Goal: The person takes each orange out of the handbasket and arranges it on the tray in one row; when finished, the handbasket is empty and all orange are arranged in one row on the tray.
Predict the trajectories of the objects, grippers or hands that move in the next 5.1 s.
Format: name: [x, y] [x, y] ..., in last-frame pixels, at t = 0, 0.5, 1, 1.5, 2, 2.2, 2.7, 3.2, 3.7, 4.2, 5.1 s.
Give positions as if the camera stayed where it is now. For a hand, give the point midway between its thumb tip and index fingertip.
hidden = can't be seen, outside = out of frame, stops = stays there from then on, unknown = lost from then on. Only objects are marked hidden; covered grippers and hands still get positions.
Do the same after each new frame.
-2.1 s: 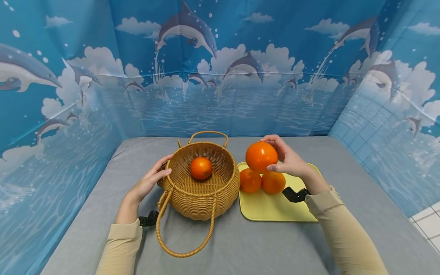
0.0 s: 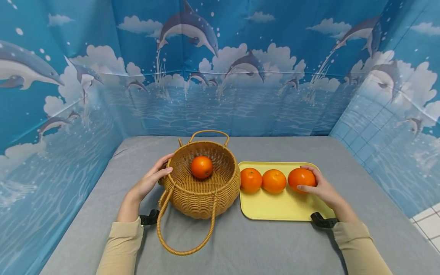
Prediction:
orange: [201, 167] [201, 167] [201, 167] [201, 167] [201, 167] [201, 167] [201, 167] [201, 167] [201, 167] [201, 168] [202, 178]
right hand: [307, 175] [305, 178] [304, 178] [304, 178] [308, 173] [310, 165] [259, 139] [205, 156] [205, 162] [206, 169] [209, 178]

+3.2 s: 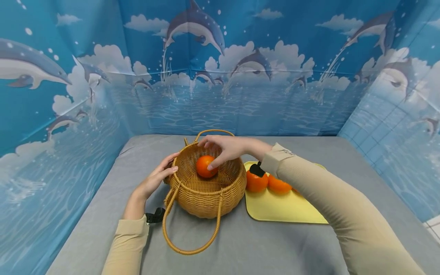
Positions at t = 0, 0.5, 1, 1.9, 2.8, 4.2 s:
orange: [206, 167] [206, 167] [207, 168] [207, 178] [246, 154] [340, 173]
right hand: [211, 155] [211, 162] [212, 169] [214, 178] [252, 154] [350, 170]

